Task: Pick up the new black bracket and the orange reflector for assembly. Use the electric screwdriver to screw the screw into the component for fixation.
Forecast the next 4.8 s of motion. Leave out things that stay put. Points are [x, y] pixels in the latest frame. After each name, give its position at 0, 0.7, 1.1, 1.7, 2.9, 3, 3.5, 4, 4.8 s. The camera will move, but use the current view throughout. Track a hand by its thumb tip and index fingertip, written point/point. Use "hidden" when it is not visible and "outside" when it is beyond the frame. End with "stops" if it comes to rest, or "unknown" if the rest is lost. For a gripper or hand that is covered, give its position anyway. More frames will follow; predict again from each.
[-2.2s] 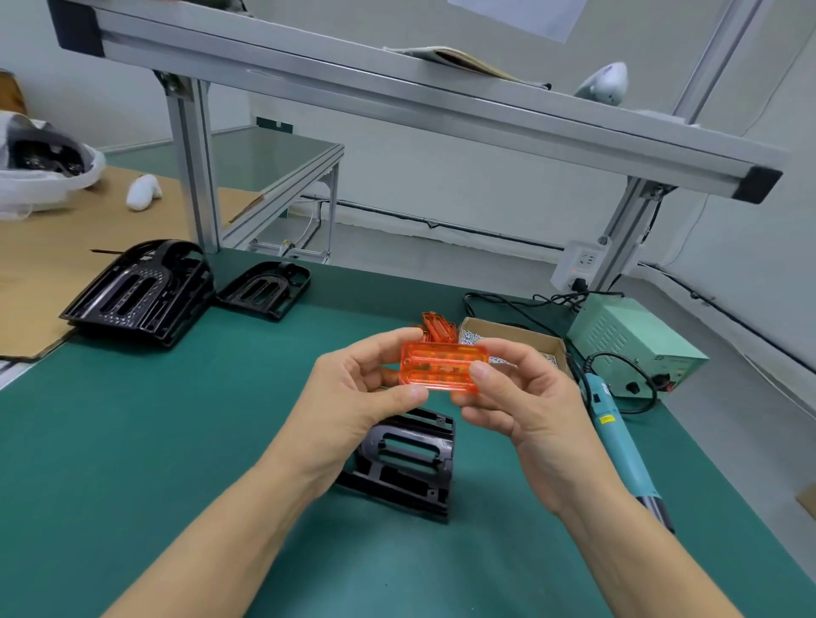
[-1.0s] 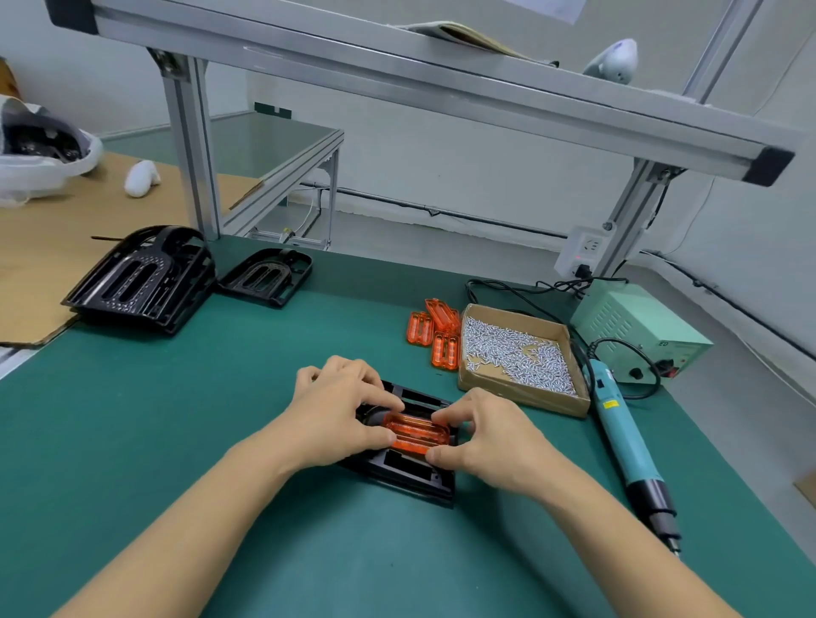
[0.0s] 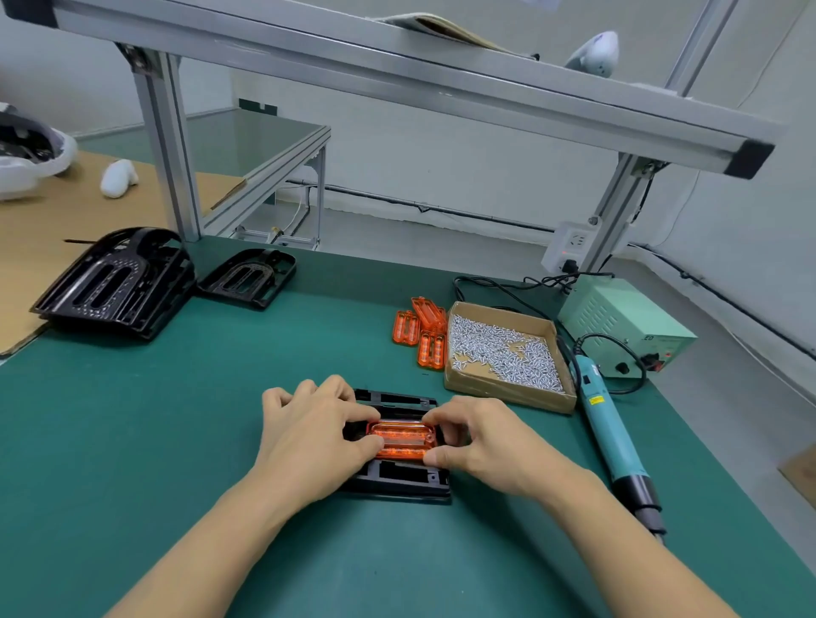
black plastic bracket: [383, 449] [383, 441] [387, 438] [371, 435] stops
teal electric screwdriver: [613, 437] [613, 437] [613, 437] [627, 435] [661, 342] [655, 339] [656, 337] [619, 332] [618, 312]
small silver screw: hidden hidden hidden hidden hidden hidden [480, 350] [426, 378] [430, 380]
left hand: [389, 416]/[388, 395] [389, 416]/[386, 409] [390, 416]/[388, 419] [475, 345]/[479, 352] [481, 340]/[483, 353] [481, 339]/[487, 349] [475, 353]/[486, 344] [430, 377]/[435, 377] [425, 388]/[437, 378]
right hand: [419, 450]/[416, 419] [420, 433]/[409, 407] [521, 402]/[526, 364] [599, 453]/[609, 432] [602, 339]/[615, 323] [604, 327]/[611, 324] [614, 322]/[616, 300] [604, 305]/[608, 295] [593, 271]/[615, 268]

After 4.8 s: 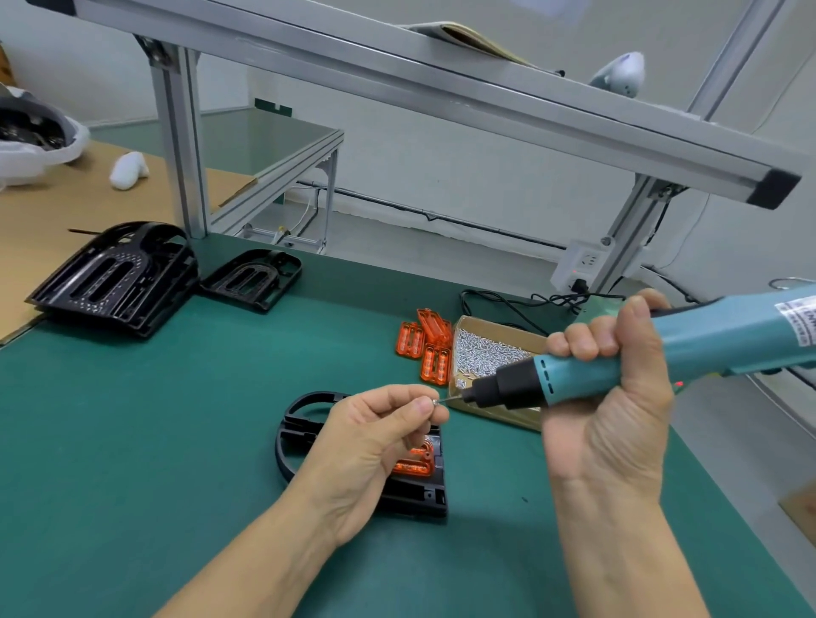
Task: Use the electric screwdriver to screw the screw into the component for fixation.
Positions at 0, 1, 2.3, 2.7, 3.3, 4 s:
teal electric screwdriver: [650, 350] [614, 348] [517, 325] [526, 330] [531, 337] [697, 350]
small silver screw: [436, 403] [443, 445] [423, 450] [427, 451] [425, 450] hidden
left hand: [430, 411]/[444, 400] [435, 524]/[437, 465] [425, 507]/[442, 457] [425, 508]/[442, 455] [425, 509]/[442, 455] [436, 509]/[440, 460]
right hand: [618, 300]/[642, 299] [544, 327]/[561, 316] [450, 332]/[462, 312] [457, 336]/[475, 315] [454, 355]/[466, 334] [623, 318]/[638, 320]

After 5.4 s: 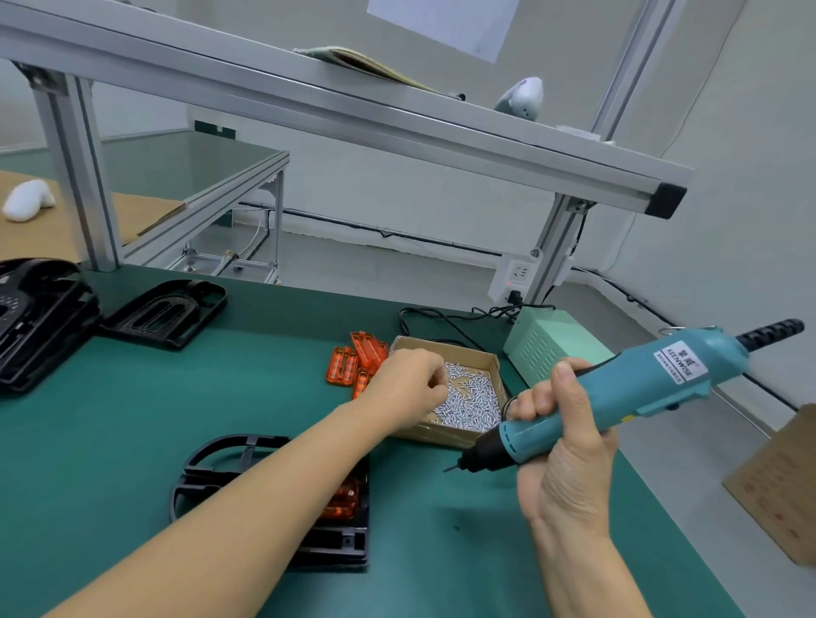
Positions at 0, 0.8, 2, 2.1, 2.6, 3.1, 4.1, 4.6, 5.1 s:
teal electric screwdriver: [612, 395] [532, 369] [520, 361] [519, 361] [516, 361] [512, 362] [424, 351] [382, 342] [328, 324]
small silver screw: hidden [327, 453] [320, 449] [320, 450] [320, 450] [314, 451] [269, 486] [256, 495] [245, 494]
left hand: [441, 380]/[447, 392] [317, 452]/[326, 438] [318, 466]/[323, 446] [319, 467]/[323, 446] [317, 467]/[322, 446] [314, 466]/[316, 447] [289, 564]/[298, 430] [290, 560]/[289, 420] [288, 560]/[288, 419]
right hand: [550, 364]/[563, 366] [497, 331]/[503, 332] [480, 321]/[489, 317] [481, 322]/[490, 318] [477, 324]/[486, 317] [469, 327]/[476, 321] [372, 337]/[380, 331] [326, 339]/[333, 334] [264, 342]/[271, 330]

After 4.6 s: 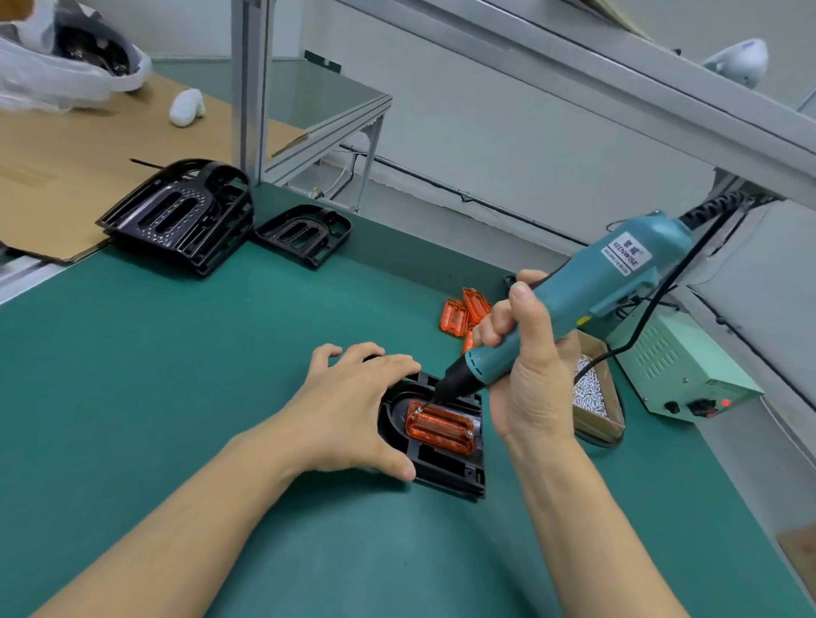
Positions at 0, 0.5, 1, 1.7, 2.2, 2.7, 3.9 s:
teal electric screwdriver: [567, 299] [516, 269] [535, 278] [532, 273] [539, 280] [542, 284] [735, 466]
left hand: [422, 472]/[427, 353] [421, 472]/[428, 352] [421, 474]/[427, 356] [421, 475]/[425, 361] [420, 474]/[425, 360] [419, 474]/[425, 359] [421, 479]/[430, 381]
right hand: [507, 285]/[517, 281] [453, 275]/[459, 265] [465, 282]/[466, 269] [468, 273]/[474, 269] [470, 279]/[478, 273] [466, 293]/[471, 281] [705, 427]/[719, 442]

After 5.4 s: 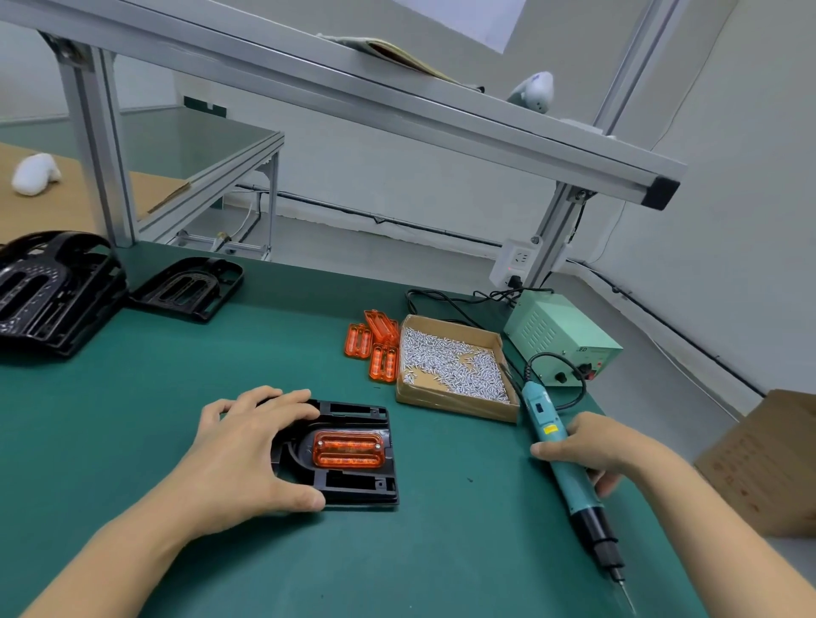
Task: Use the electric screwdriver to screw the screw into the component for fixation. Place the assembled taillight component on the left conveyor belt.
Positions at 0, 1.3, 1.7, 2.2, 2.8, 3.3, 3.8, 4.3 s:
orange reflector: [348, 450] [348, 450] [337, 446] [326, 391] [272, 384] [97, 367] outside outside
black plastic bracket: [324, 452] [323, 453] [313, 445] [303, 368] [265, 361] [85, 342] outside outside
teal electric screwdriver: [567, 469] [551, 463] [551, 463] [551, 463] [551, 463] hidden hidden hidden
small silver screw: hidden hidden hidden hidden [281, 407] [115, 393] hidden hidden
left hand: [325, 509]/[330, 403] [322, 513]/[326, 397] [312, 499]/[304, 368] [281, 384]/[234, 329] [228, 364]/[241, 331] [60, 356]/outside outside unknown
right hand: [530, 452]/[564, 453] [327, 434]/[333, 371] [333, 513]/[326, 376] [284, 439]/[355, 319] [317, 372]/[319, 333] [164, 349]/[147, 309] outside outside

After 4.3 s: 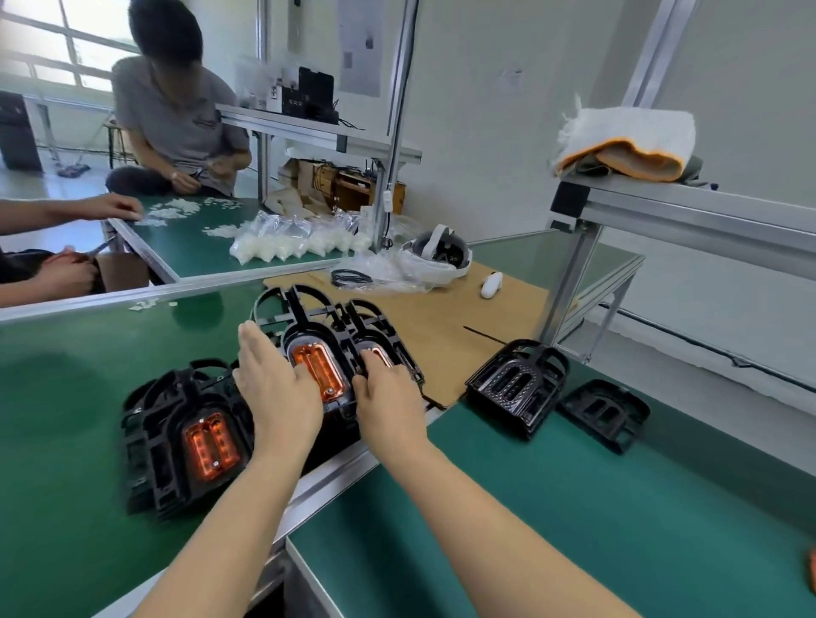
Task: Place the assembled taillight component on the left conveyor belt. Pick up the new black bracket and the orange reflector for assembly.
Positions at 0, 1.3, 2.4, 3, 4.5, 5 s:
orange reflector: [319, 372] [343, 466] [332, 456] [332, 456] hidden hidden
black plastic bracket: [306, 353] [327, 456] [313, 439] [313, 439] hidden hidden
black plastic bracket: [519, 381] [519, 381] [523, 377] [556, 400] outside outside
black plastic bracket: [519, 408] [519, 408] [517, 408] [546, 434] [611, 456] [611, 456]
left hand: [289, 366]/[240, 318] [330, 399]/[315, 355] [496, 383]/[474, 355] [533, 413]/[535, 404] [765, 540]/[788, 558] outside/[742, 570]
right hand: [361, 371]/[360, 361] [353, 418]/[346, 385] [523, 416]/[546, 389] [568, 437]/[564, 419] outside outside

